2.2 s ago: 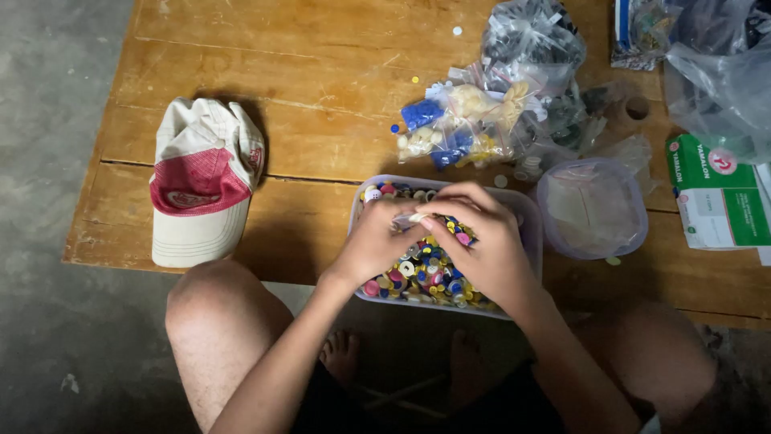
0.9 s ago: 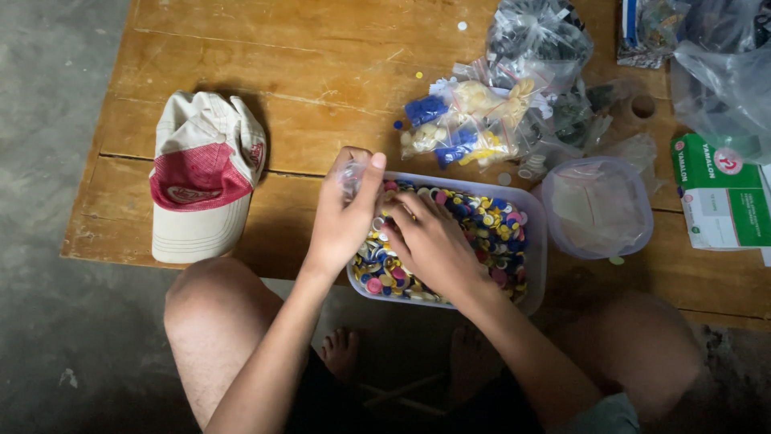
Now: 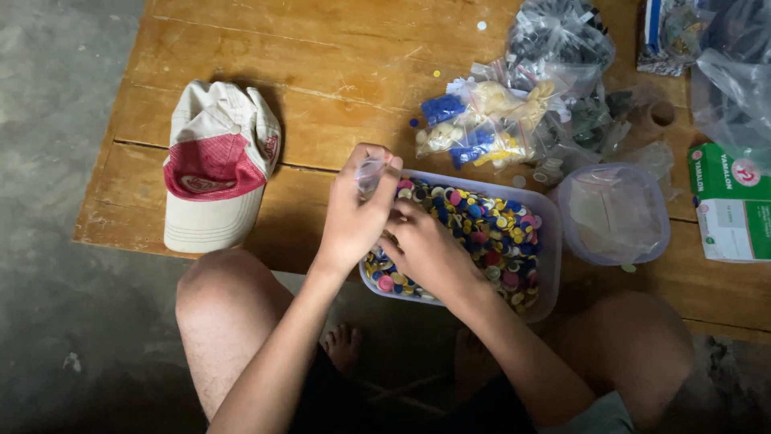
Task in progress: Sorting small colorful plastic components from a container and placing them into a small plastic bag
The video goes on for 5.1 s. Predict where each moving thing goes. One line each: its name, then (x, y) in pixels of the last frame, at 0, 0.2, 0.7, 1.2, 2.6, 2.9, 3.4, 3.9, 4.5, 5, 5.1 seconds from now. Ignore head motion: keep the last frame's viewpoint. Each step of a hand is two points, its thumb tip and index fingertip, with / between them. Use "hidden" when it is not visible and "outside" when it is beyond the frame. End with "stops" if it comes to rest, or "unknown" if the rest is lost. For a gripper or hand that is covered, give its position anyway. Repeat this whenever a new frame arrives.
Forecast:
small clear zip bag: (370, 176) (371, 175) (373, 178) (390, 187) (431, 221) (433, 219) (407, 190) (352, 175) (362, 179) (386, 188) (392, 186)
small white button: hidden hidden hidden (425, 207) (447, 215) hidden hidden hidden hidden hidden hidden
left hand: (397, 162)/(396, 165) (397, 161)/(398, 165) (398, 163)/(401, 168) (396, 168)/(411, 169) (453, 232)/(451, 220) (452, 232)/(454, 218) (435, 199)/(438, 177) (371, 159)/(349, 152) (363, 136)/(386, 161) (369, 157)/(401, 156) (385, 158)/(405, 158)
right hand: (380, 236)/(381, 232) (387, 226)/(388, 227) (375, 248)/(373, 247) (432, 206)/(427, 200) (462, 216)/(448, 208) (465, 216)/(443, 203) (457, 187)/(449, 175) (383, 206)/(385, 187) (420, 205)/(419, 204) (487, 219)/(475, 203) (490, 216)/(476, 211)

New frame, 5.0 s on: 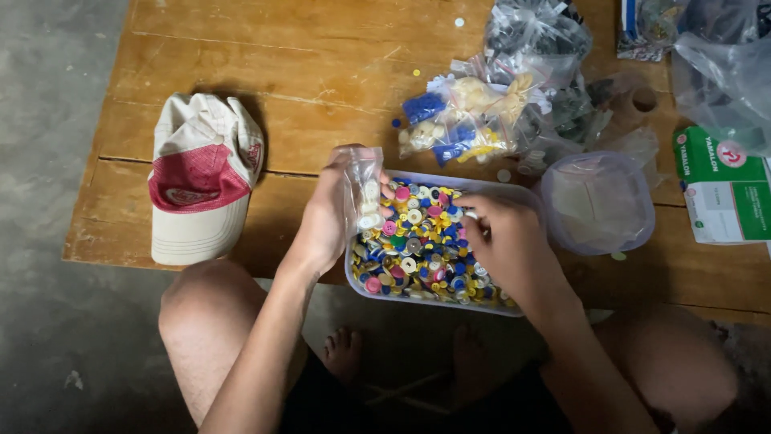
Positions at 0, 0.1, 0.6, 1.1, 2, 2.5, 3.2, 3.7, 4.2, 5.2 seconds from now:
small clear zip bag: (364, 189) (369, 187) (355, 175) (364, 185) (389, 193) (395, 200) (383, 191) (381, 193) (412, 205) (405, 198)
pinch of white buttons: hidden hidden hidden (394, 189) (443, 194) (440, 192) (432, 189) (427, 197) (442, 184) hidden
left hand: (344, 159)/(378, 157) (359, 160)/(382, 159) (379, 171)/(384, 164) (386, 185)/(386, 169) (416, 195)/(424, 185) (422, 207)/(426, 201) (415, 193)/(421, 181) (422, 193)/(421, 179) (414, 183)/(437, 194) (418, 197)/(424, 204)
right hand: (468, 215)/(455, 199) (470, 212)/(456, 208) (402, 214)/(398, 196) (405, 192)/(397, 183) (433, 214)/(430, 178) (429, 217)/(426, 173) (438, 196)/(423, 169) (428, 203)/(427, 188) (453, 200)/(446, 185) (430, 284)/(455, 246)

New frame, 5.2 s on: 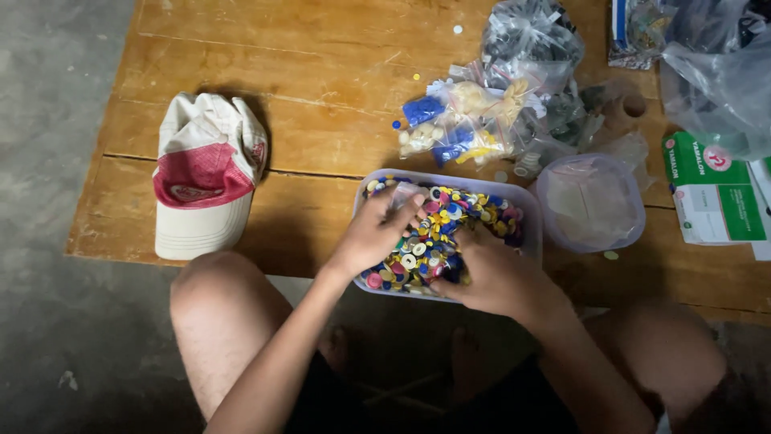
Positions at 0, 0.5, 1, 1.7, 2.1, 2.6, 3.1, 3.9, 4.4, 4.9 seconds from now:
small clear zip bag: (406, 199) (408, 197) (415, 211) (400, 206) (381, 190) (376, 192) (385, 199) (379, 197) (380, 198) (397, 207)
pinch of cream buttons: hidden hidden hidden hidden hidden hidden hidden hidden (407, 214) (426, 214)
left hand: (418, 198)/(424, 205) (423, 196)/(425, 205) (430, 217)/(432, 200) (408, 215)/(421, 193) (396, 182)/(408, 177) (390, 180)/(403, 184) (400, 184)/(411, 188) (396, 184)/(407, 186) (398, 188)/(408, 187) (402, 223)/(406, 204)
right hand: (429, 283)/(453, 246) (418, 256)/(429, 220) (423, 226)/(434, 226) (436, 226)/(433, 214) (418, 235)/(414, 220) (425, 232)/(421, 229) (399, 246)/(404, 253) (396, 246)/(393, 238) (412, 222)/(406, 209) (431, 215)/(426, 206)

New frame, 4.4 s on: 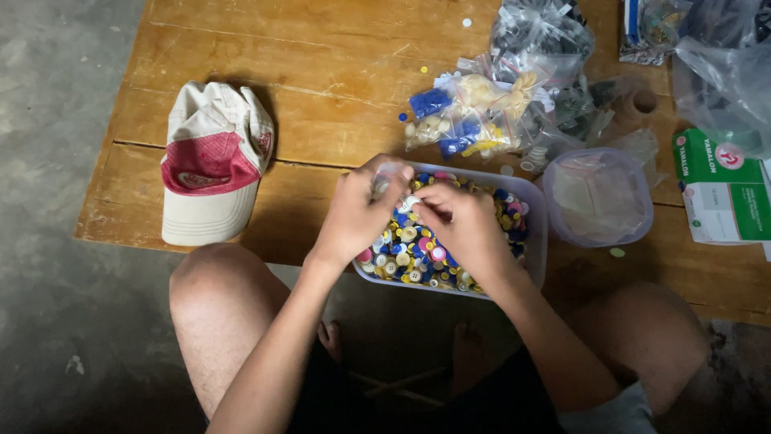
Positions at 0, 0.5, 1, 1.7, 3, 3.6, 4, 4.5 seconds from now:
small clear zip bag: (385, 182) (402, 194) (395, 183) (390, 181) (416, 203) (396, 185) (404, 194) (418, 194)
pinch of cream buttons: (412, 200) (431, 200) (430, 201) (431, 217) (446, 190) (441, 189) (441, 175) (441, 176)
left hand: (403, 172)/(414, 172) (407, 210)/(412, 192) (413, 190)/(415, 176) (415, 178)/(416, 170) (424, 216)/(429, 209) (434, 191)/(440, 176) (409, 157)/(427, 170) (412, 157)/(439, 196)
right hand: (417, 208)/(412, 195) (437, 201)/(432, 192) (436, 203)/(428, 187) (427, 224)/(425, 212) (450, 208)/(450, 183) (443, 196)/(442, 177) (445, 183)/(441, 168) (452, 186)/(448, 165)

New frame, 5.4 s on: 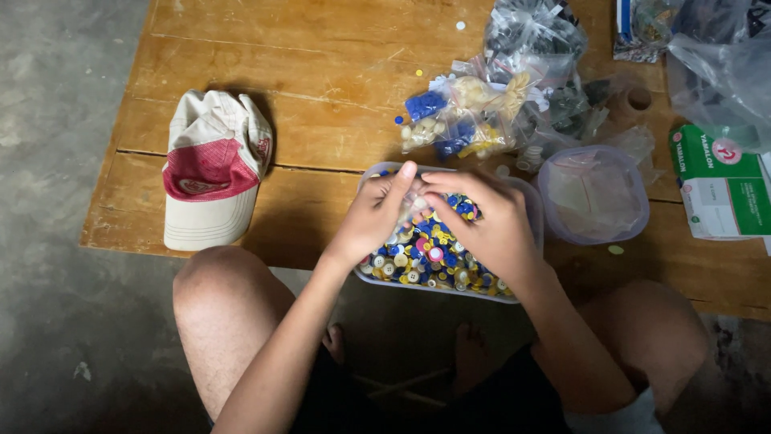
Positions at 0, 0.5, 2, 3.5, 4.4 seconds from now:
small clear zip bag: (413, 200) (422, 184) (401, 169) (386, 166) (386, 168)
left hand: (416, 161)/(428, 211) (448, 197)/(444, 184) (429, 188)/(429, 183) (406, 162)/(417, 164) (368, 143)/(400, 141)
right hand: (429, 195)/(422, 172) (455, 178)/(452, 159) (398, 246)/(397, 239) (393, 253)/(386, 253) (388, 245)/(382, 239)

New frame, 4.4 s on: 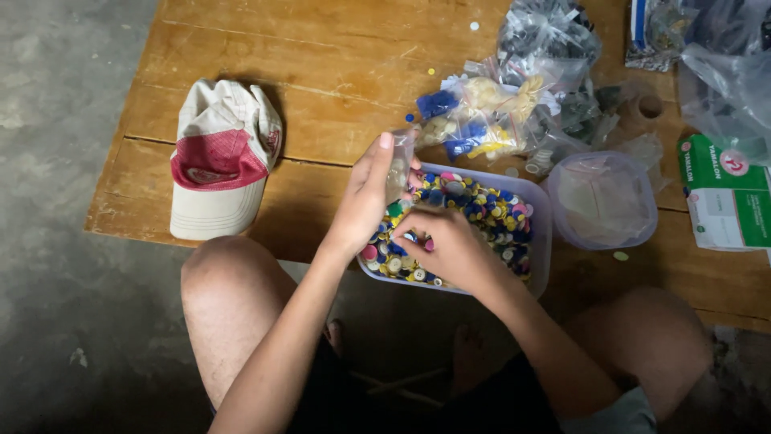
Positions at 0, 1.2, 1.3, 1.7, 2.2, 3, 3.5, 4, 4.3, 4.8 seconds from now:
small clear zip bag: (400, 164) (403, 166) (404, 167) (399, 162) (397, 161) (419, 168) (424, 185) (432, 186) (423, 174) (421, 180)
pinch of white buttons: (398, 239) (405, 260) (405, 259) (429, 197) (451, 172) (456, 165) (450, 176) hidden hidden hidden
left hand: (384, 137)/(414, 137) (391, 139)/(420, 140) (392, 139)/(422, 140) (421, 154)/(431, 141) (431, 173)/(430, 148) (417, 145)/(442, 151) (455, 200)/(451, 162) (462, 198)/(459, 164) (420, 148)/(438, 157) (439, 179)/(439, 184)
right hand: (398, 241)/(392, 235) (399, 269)/(399, 265) (403, 270)/(401, 267) (436, 201)/(430, 189) (460, 177)/(457, 162) (463, 176)/(461, 156) (462, 178)/(457, 160) (466, 183)/(460, 173) (483, 174)/(476, 170) (462, 239)/(477, 236)

